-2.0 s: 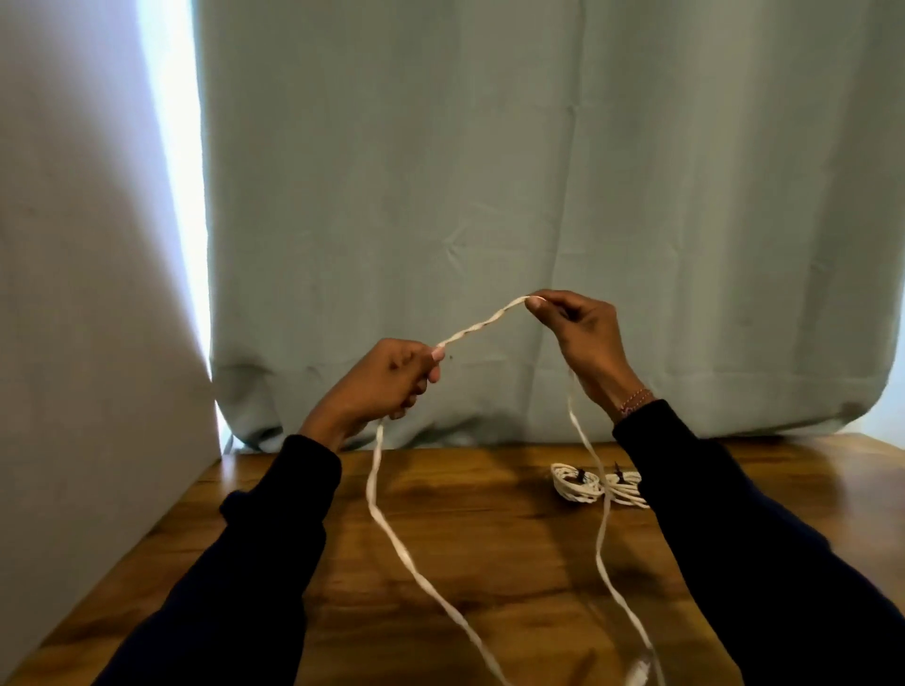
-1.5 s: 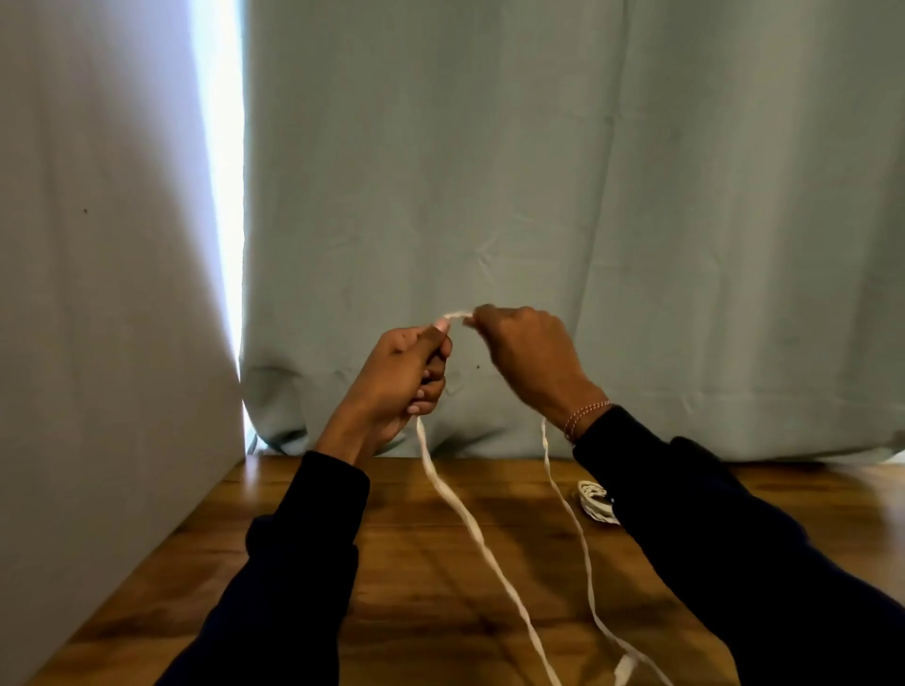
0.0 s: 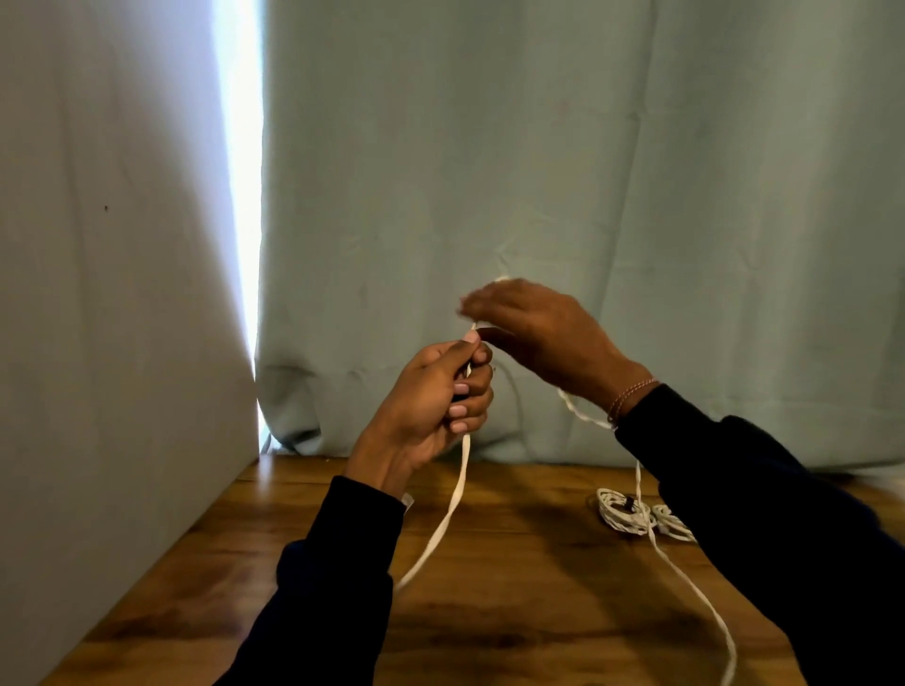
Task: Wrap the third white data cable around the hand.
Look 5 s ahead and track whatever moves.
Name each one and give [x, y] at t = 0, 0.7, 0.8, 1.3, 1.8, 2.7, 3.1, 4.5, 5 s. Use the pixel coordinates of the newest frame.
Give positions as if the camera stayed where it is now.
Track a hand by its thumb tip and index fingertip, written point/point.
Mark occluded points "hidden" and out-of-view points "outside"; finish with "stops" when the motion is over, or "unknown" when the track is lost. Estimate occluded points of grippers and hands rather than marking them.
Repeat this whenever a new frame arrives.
white twisted data cable: [495, 283] [501, 401] [499, 406] [491, 437] [498, 450] [472, 420] [514, 379] [452, 409] [490, 395]
left hand: [477, 334]/[483, 365] [484, 318]/[487, 357] [487, 325]/[491, 357] [457, 310]/[475, 357] [448, 291]/[521, 340] [440, 358]/[456, 337] [484, 330]/[504, 373] [458, 373]/[488, 354] [476, 311]/[558, 424]
right hand: [485, 337]/[464, 301] [509, 292]/[490, 281] [505, 282]/[491, 279] [453, 339]/[449, 286] [478, 316]/[462, 334] [481, 440]/[457, 398] [507, 385]/[511, 362] [479, 425]/[462, 404] [538, 371]/[538, 353]

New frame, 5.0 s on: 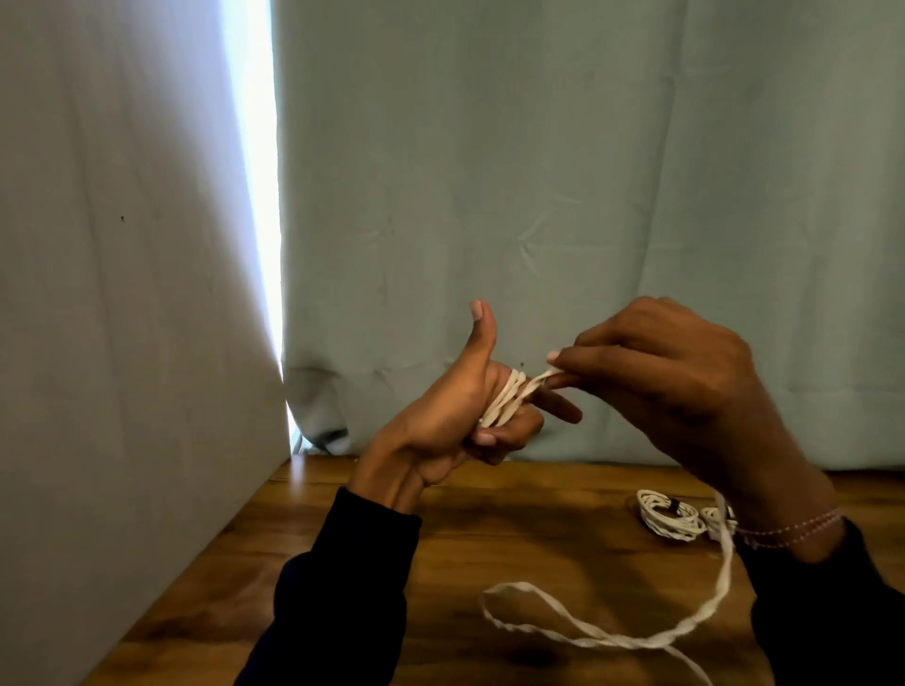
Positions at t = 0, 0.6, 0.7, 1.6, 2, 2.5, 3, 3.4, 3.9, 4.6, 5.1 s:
white twisted data cable: [509, 396] [481, 391] [477, 386] [515, 387] [501, 385] [500, 358] [466, 370] [474, 371] [506, 385] [515, 369] [478, 353]
left hand: [491, 305]/[587, 427] [514, 337]/[565, 346] [498, 336]/[541, 329] [506, 305]/[563, 401] [489, 305]/[555, 412] [538, 357]/[563, 408] [496, 331]/[529, 290] [490, 332]/[483, 302] [511, 309]/[577, 398] [524, 310]/[571, 398] [517, 316]/[577, 336]
right hand: [562, 369]/[562, 349] [512, 417]/[483, 389] [493, 436]/[473, 416] [534, 402]/[551, 363] [557, 407]/[549, 390] [526, 361]/[504, 334] [499, 448]/[476, 386] [496, 454]/[478, 436] [571, 346]/[581, 331] [558, 342]/[567, 332] [517, 377]/[497, 372]

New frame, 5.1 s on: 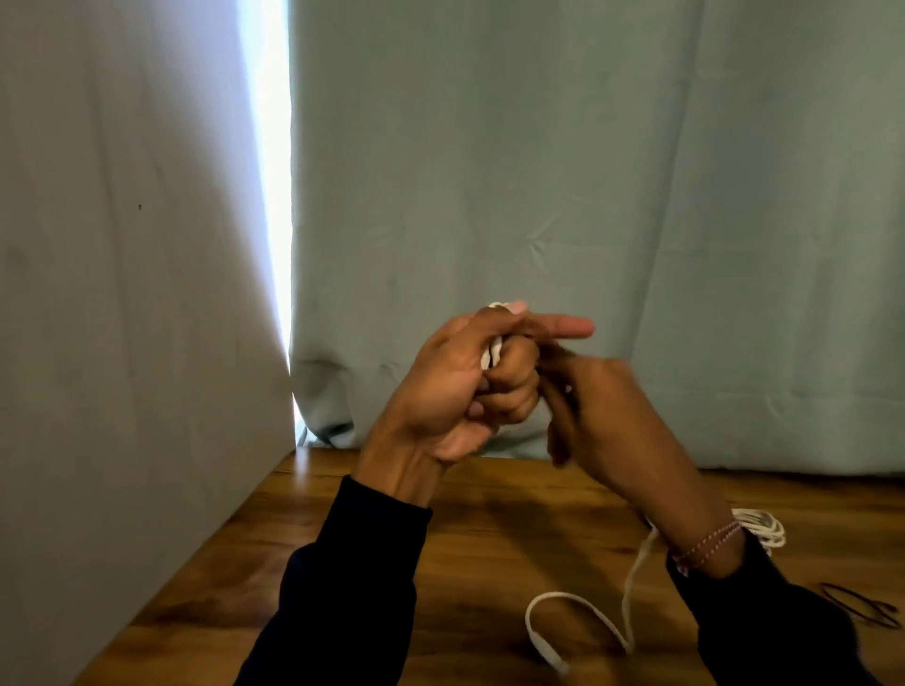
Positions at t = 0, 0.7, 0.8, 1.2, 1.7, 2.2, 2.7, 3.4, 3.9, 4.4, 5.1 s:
white twisted data cable: [492, 348] [482, 365] [483, 368] [518, 390] [538, 382] [537, 363] [513, 383] [491, 370] [512, 372] [556, 387] [524, 369]
left hand: [533, 312]/[592, 333] [494, 326]/[481, 303] [496, 330]/[489, 300] [546, 345]/[549, 409] [539, 320]/[577, 409] [566, 350]/[545, 401] [557, 354]/[597, 314] [502, 346]/[513, 299] [550, 350]/[558, 381] [566, 330]/[610, 417] [545, 325]/[618, 354]
right hand: [529, 373]/[509, 368] [495, 451]/[488, 438] [503, 441]/[487, 421] [548, 386]/[540, 355] [572, 362]/[570, 347] [589, 336]/[557, 277] [538, 426]/[517, 417] [517, 461]/[528, 481] [546, 404]/[521, 400] [606, 340]/[615, 327] [556, 387]/[535, 360]

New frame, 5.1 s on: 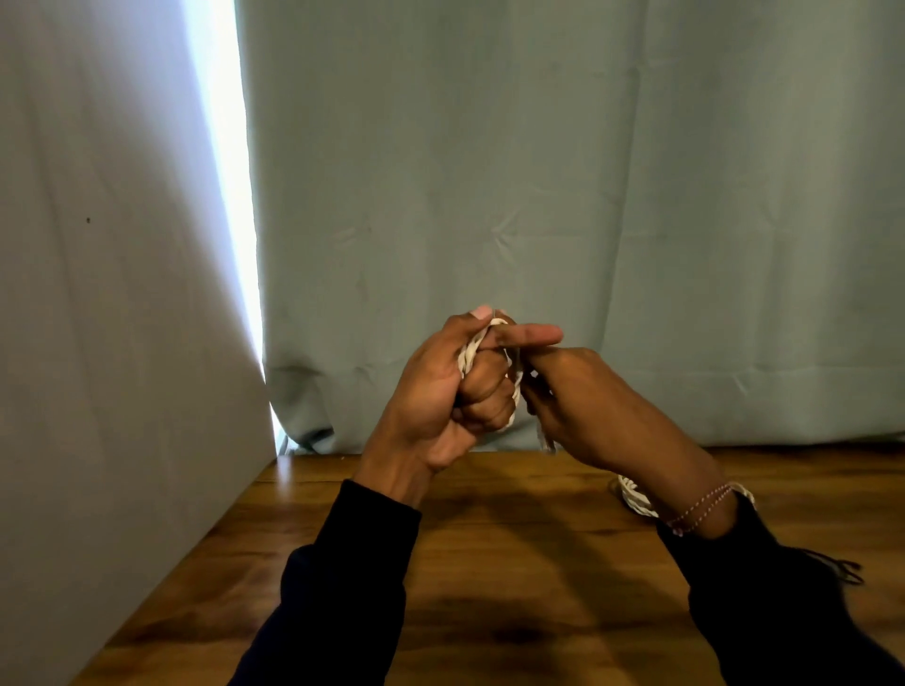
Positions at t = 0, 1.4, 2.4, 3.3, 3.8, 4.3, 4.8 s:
white twisted data cable: [484, 359] [483, 366] [490, 356] [500, 377] [511, 371] [524, 382] [511, 382]
left hand: [498, 314]/[570, 338] [476, 299]/[491, 364] [483, 288]/[490, 340] [495, 300]/[502, 365] [509, 338]/[544, 355] [519, 318]/[507, 365] [513, 301]/[499, 370]
right hand: [518, 375]/[497, 350] [500, 387]/[486, 384] [499, 355]/[497, 368] [496, 366]/[495, 291] [533, 353]/[509, 353] [542, 296]/[506, 371] [507, 346]/[488, 377]

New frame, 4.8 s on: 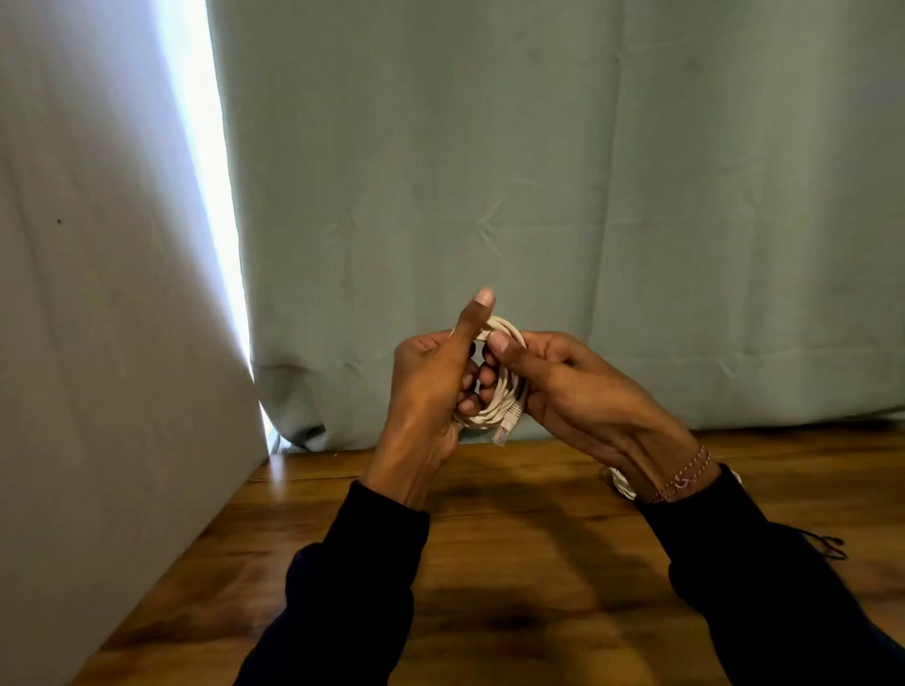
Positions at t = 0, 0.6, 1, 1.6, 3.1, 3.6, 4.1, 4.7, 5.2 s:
white twisted data cable: [495, 375] [489, 382] [496, 386] [488, 387] [510, 359] [509, 357] [486, 364] [471, 371] [480, 363]
left hand: [495, 294]/[483, 363] [493, 289]/[489, 370] [506, 293]/[493, 354] [493, 284]/[485, 354] [493, 298]/[512, 351] [485, 293]/[486, 340] [462, 305]/[455, 353] [453, 312]/[435, 354] [463, 303]/[453, 348]
right hand: [490, 338]/[472, 371] [504, 333]/[472, 370] [496, 324]/[472, 367] [491, 313]/[481, 354] [510, 293]/[491, 338] [512, 289]/[485, 339] [510, 315]/[467, 335] [469, 408]/[453, 307] [463, 424]/[483, 313]

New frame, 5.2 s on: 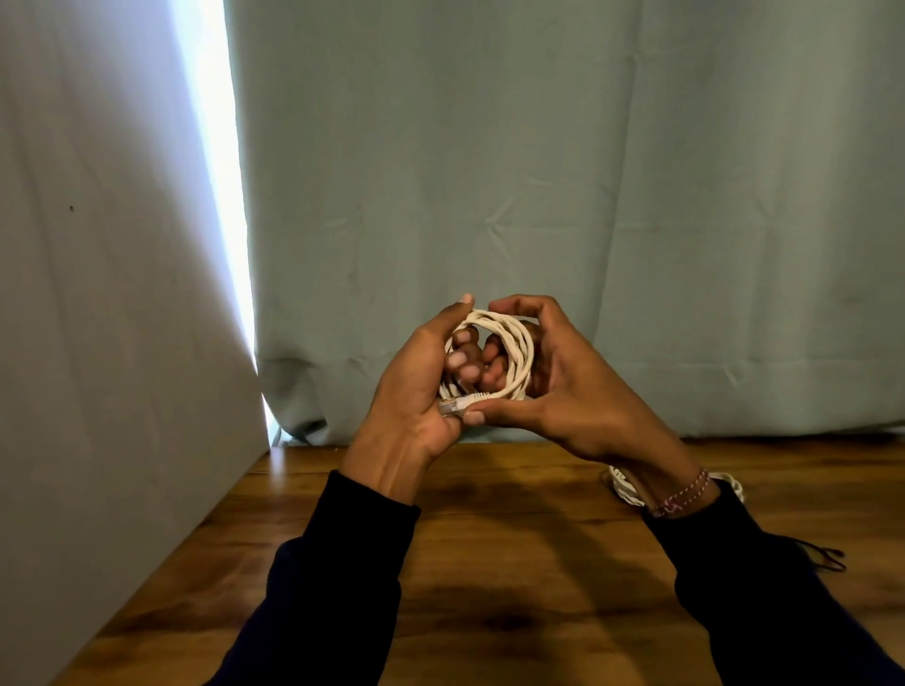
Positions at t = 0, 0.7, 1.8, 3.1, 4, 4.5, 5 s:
white twisted data cable: [486, 361] [479, 362] [519, 385] [495, 385] [470, 362] [459, 368] [482, 361]
left hand: [471, 300]/[461, 345] [459, 295]/[448, 349] [523, 314]/[489, 373] [478, 289]/[531, 340] [400, 295]/[457, 355] [397, 314]/[446, 341] [478, 318]/[474, 380]
right hand: [468, 421]/[491, 311] [442, 410]/[491, 325] [565, 282]/[531, 342] [540, 319]/[500, 328] [488, 346]/[478, 304] [468, 407]/[473, 355] [476, 396]/[481, 387]

